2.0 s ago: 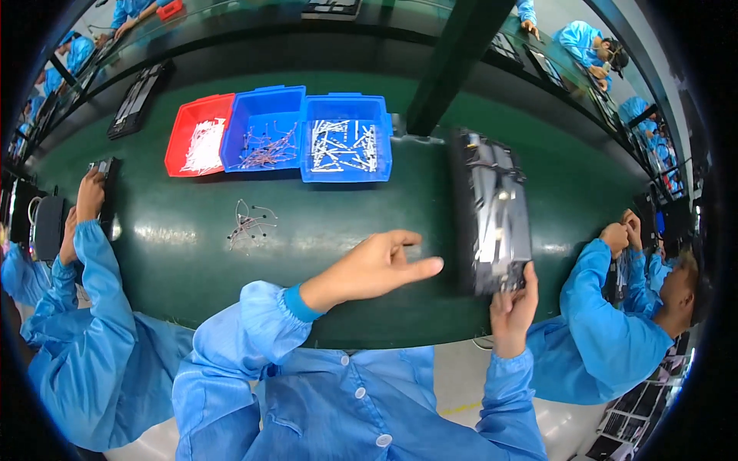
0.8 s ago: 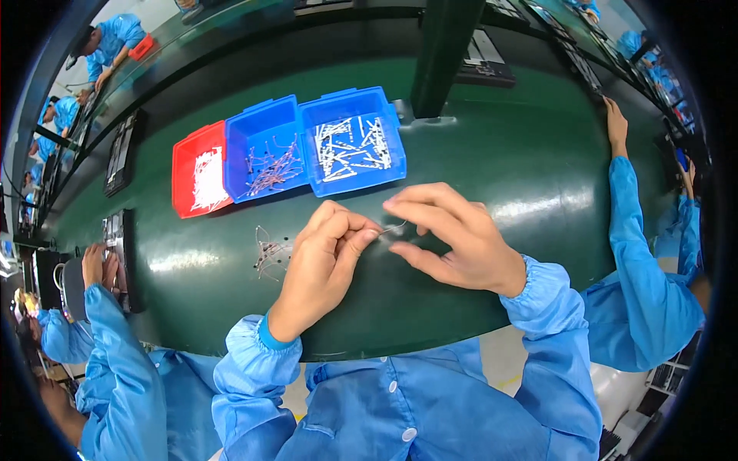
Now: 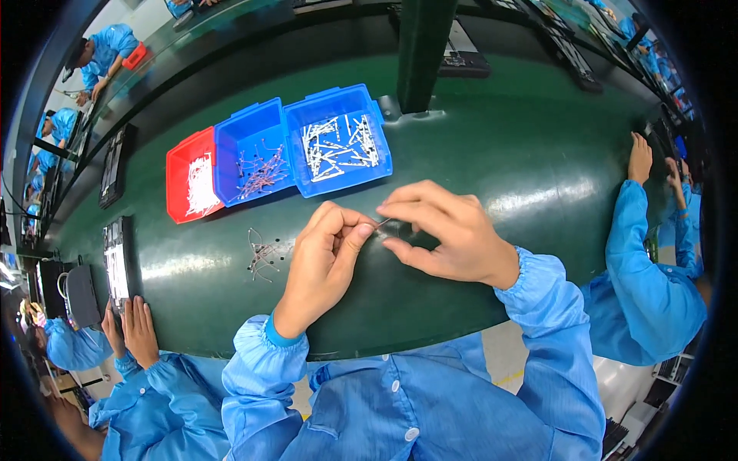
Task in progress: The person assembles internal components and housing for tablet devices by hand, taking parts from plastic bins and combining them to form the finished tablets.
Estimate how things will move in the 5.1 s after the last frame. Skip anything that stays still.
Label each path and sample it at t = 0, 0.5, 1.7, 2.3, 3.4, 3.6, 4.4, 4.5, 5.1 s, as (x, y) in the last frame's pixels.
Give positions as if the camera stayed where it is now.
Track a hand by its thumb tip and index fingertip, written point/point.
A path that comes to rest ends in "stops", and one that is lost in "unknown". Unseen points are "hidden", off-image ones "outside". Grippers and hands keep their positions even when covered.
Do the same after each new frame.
black tablet assembly on a fixture: (571, 56) (571, 56) (571, 56) (571, 56) (481, 225) (465, 245) (431, 291) stops
thin wire with small black component: (383, 224) (392, 225) (400, 232) (406, 230) (442, 236) (443, 232) (391, 271) (394, 270) (389, 262)
left hand: (368, 225)/(367, 227) (374, 232)/(376, 216) (380, 236)/(381, 225) (389, 233)/(390, 228) (428, 243)/(430, 235) (436, 241)/(434, 232) (383, 282)/(383, 273) (381, 279)/(380, 270) (371, 273)/(366, 251)
right hand: (399, 239)/(395, 212) (399, 232)/(402, 223) (404, 237)/(409, 232) (557, 86)/(555, 83) (469, 370)/(439, 332) (508, 249)/(502, 216) (445, 235)/(453, 196) (416, 286)/(415, 240) (401, 269)/(401, 260)

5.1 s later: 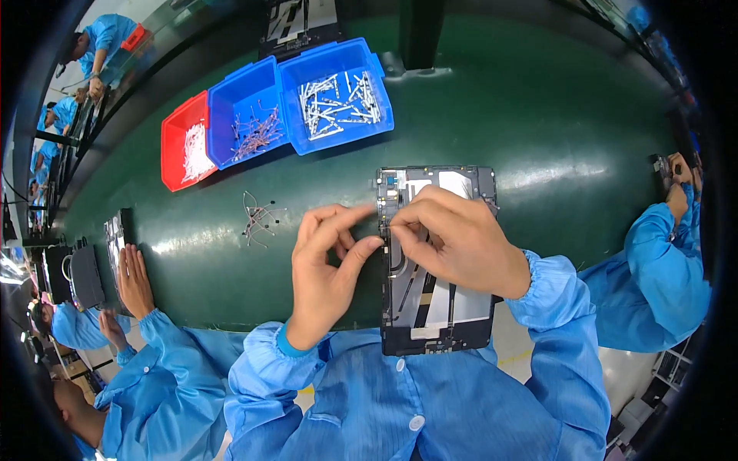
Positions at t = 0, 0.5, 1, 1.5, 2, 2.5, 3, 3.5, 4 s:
left hand: (371, 238)/(366, 213) (371, 227)/(368, 227) (372, 227)/(368, 229) (367, 229)/(364, 228) (368, 232)/(364, 230) (379, 223)/(370, 213) (389, 225)/(379, 213) (371, 202)/(366, 196) (353, 185)/(351, 184)
right hand: (403, 234)/(402, 224) (403, 233)/(402, 223) (401, 235)/(402, 225) (399, 235)/(403, 226) (398, 236)/(402, 227) (413, 230)/(418, 223) (348, 117)/(350, 110) (356, 113)/(357, 104) (348, 118)/(348, 104)

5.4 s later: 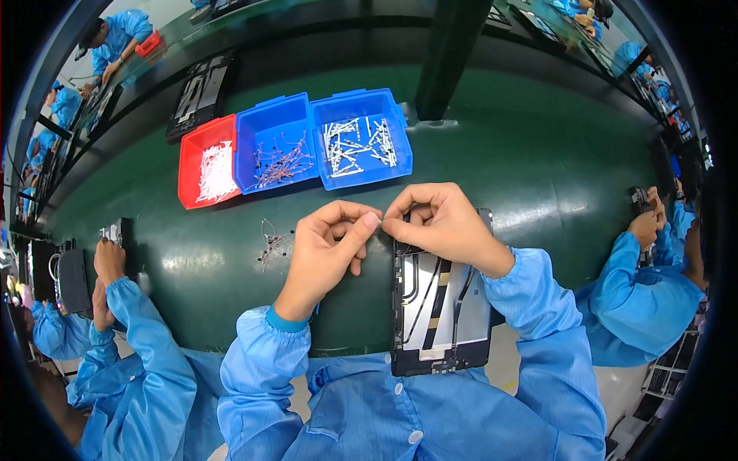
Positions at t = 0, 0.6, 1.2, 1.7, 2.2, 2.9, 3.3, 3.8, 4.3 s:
black tablet assembly on a fixture: (442, 295) (442, 295) (448, 292) (454, 144) (442, 157) (456, 160) (463, 161) (468, 162) (480, 164)
small white button strip: (382, 220) (439, 197) (482, 256) (577, 222) (510, 219) (508, 226) (508, 228) stops
left hand: (375, 219)/(377, 218) (200, 182)/(198, 177) (422, 296)/(407, 265) (456, 223)/(455, 214) (448, 222)/(449, 198) (455, 225)/(452, 203) (458, 229)/(454, 207) (458, 223)/(454, 199) (455, 228)/(457, 183)
right hand: (388, 226)/(392, 225) (444, 196)/(446, 197) (485, 257)/(487, 257) (584, 216)/(576, 222) (517, 220)/(522, 222) (512, 230)/(520, 231) (517, 229)/(524, 234) (523, 208)/(519, 202) (523, 221)/(522, 182)

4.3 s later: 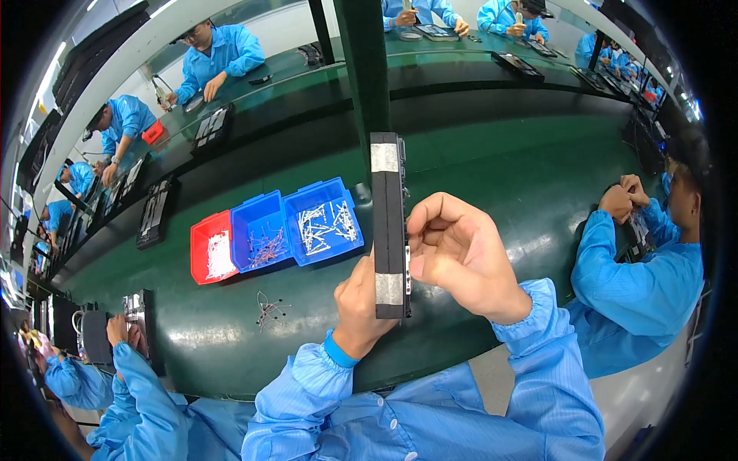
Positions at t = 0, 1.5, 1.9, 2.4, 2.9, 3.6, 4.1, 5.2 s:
black tablet assembly on a fixture: (391, 226) (388, 228) (356, 240) (421, 215) (324, 148) stops
thin wire with small black component: hidden hidden hidden hidden hidden (285, 306) (271, 299) (352, 281)
left hand: (404, 280)/(391, 243) (408, 280)/(379, 230) (408, 285)/(402, 271) (411, 334)/(401, 297) (304, 329)/(306, 320) (281, 320)/(281, 306) (265, 302)/(265, 296) (335, 271)/(346, 268)
right hand: (414, 262)/(411, 233) (414, 293)/(412, 223) (508, 263)/(498, 245) (513, 226)/(504, 229) (446, 152)/(443, 150) (438, 163)/(435, 163) (430, 162)/(426, 161) (363, 288)/(361, 278)

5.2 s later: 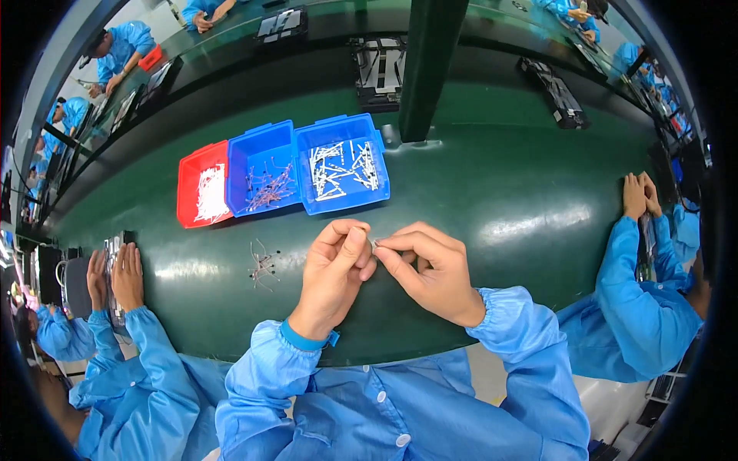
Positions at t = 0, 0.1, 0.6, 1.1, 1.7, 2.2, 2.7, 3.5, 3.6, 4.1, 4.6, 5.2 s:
black tablet assembly on a fixture: (553, 92) (553, 92) (553, 92) (553, 92) (553, 92) (553, 92) (553, 92) (506, 72) (505, 70) (495, 147) (472, 248) (437, 294)
thin wire with small black component: (374, 244) (376, 245) (384, 238) (385, 244) (385, 248) (383, 247) (395, 245) (412, 248) (414, 251) (417, 268) (457, 262) (434, 300)
left hand: (355, 231)/(368, 228) (354, 228)/(366, 226) (367, 236)/(378, 230) (376, 249)/(380, 239) (376, 253)/(381, 242) (377, 254)/(382, 239) (372, 246)/(371, 237) (400, 242)/(402, 237) (401, 243)/(404, 239) (400, 257)/(403, 251) (447, 264)/(448, 256) (426, 301)/(427, 292)
right hand: (385, 255)/(384, 243) (389, 256)/(387, 249) (390, 254)/(391, 233) (394, 249)/(396, 242) (394, 254)/(396, 248) (393, 255)/(396, 249) (416, 249)/(419, 241) (527, 90)/(526, 98) (523, 90)/(523, 99) (501, 220)/(498, 217) (527, 231)/(529, 209) (461, 231)/(460, 216)

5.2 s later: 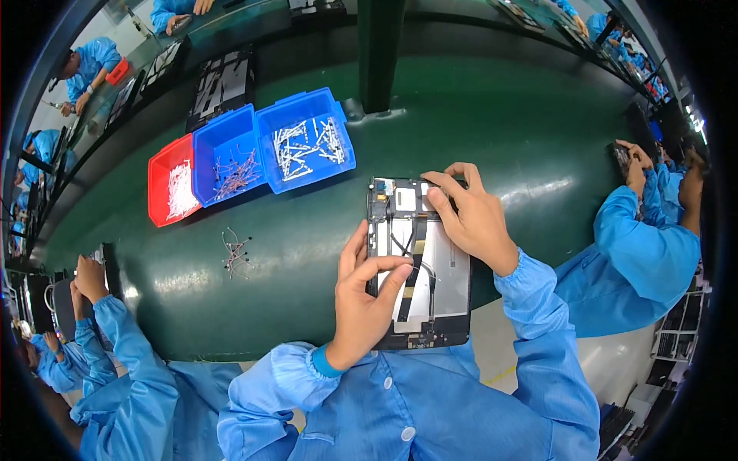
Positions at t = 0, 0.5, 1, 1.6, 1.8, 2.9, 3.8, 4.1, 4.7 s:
black tablet assembly on a fixture: (420, 263) (410, 276) stops
thin wire with small black component: (416, 269) (352, 268) (351, 264) (361, 244) (360, 246) (359, 251) (358, 249) (358, 248) (366, 246)
left hand: (408, 270)/(407, 261) (343, 274)/(342, 264) (341, 269)/(341, 256) (350, 246)/(349, 248) (349, 247)/(347, 249) (353, 253)/(344, 252) (349, 251)/(344, 252) (348, 250)/(342, 253) (352, 252)/(346, 248)
right hand: (435, 193)/(433, 179) (388, 262)/(389, 225) (368, 270)/(363, 258) (380, 249)/(376, 242) (380, 249)/(377, 243) (379, 254)/(378, 249) (378, 255)/(379, 248) (376, 257)/(385, 250) (386, 253)/(389, 247)

